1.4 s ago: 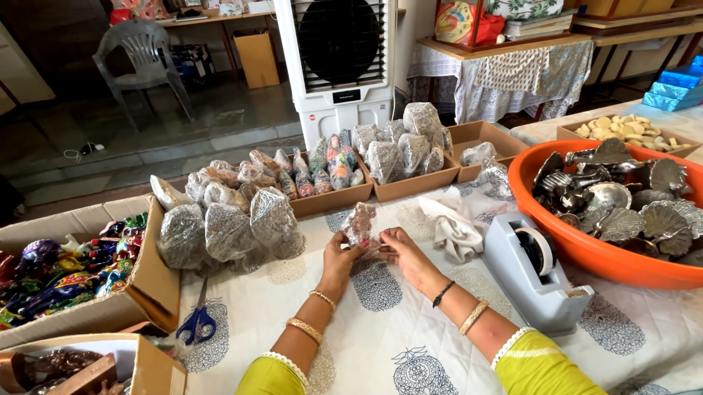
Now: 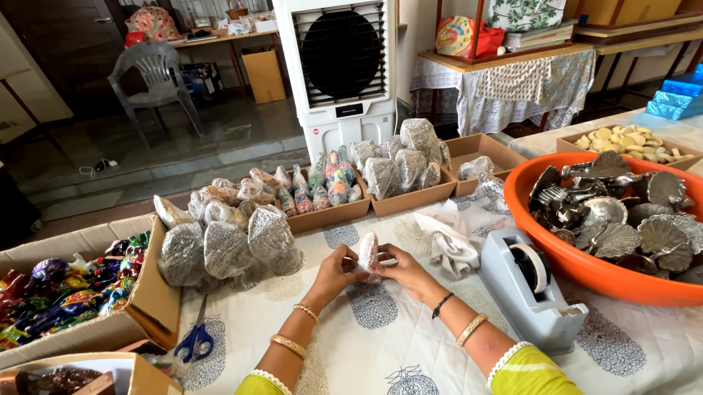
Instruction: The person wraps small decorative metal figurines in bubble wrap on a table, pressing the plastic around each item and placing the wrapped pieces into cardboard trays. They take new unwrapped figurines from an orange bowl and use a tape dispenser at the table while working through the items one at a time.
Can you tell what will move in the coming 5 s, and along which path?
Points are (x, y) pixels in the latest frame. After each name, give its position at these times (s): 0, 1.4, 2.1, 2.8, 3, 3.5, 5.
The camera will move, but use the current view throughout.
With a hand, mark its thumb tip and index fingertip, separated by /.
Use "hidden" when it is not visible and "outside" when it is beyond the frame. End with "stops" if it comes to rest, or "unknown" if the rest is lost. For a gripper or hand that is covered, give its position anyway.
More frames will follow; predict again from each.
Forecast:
small plastic-wrapped figurine: (369, 258) (349, 221) (372, 232) (427, 168) (450, 102) (455, 123) (451, 154)
left hand: (366, 275)/(355, 262) (356, 234)/(345, 220) (366, 250)/(363, 234) (383, 261)/(375, 240) (381, 262)/(377, 250) stops
right hand: (373, 269)/(372, 255) (374, 267)/(375, 256) (373, 249)/(388, 225) (431, 168)/(434, 162) (455, 102)/(464, 96) (460, 125)/(464, 111) (461, 136)/(453, 138)

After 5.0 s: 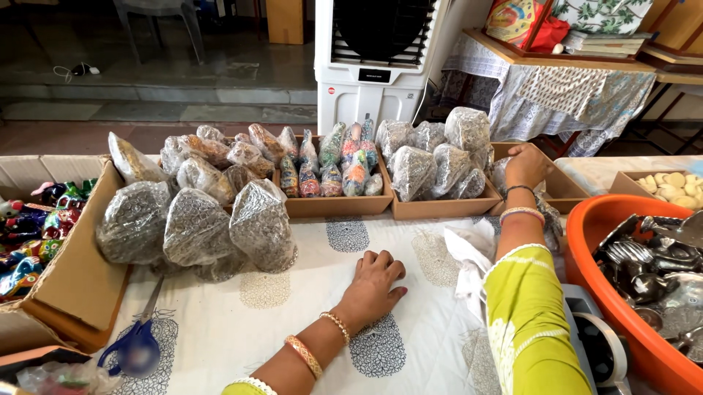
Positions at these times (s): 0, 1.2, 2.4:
small plastic-wrapped figurine: (503, 172) (505, 170) (530, 186)
right hand: (521, 155)/(511, 154) (515, 165)/(511, 150) outside

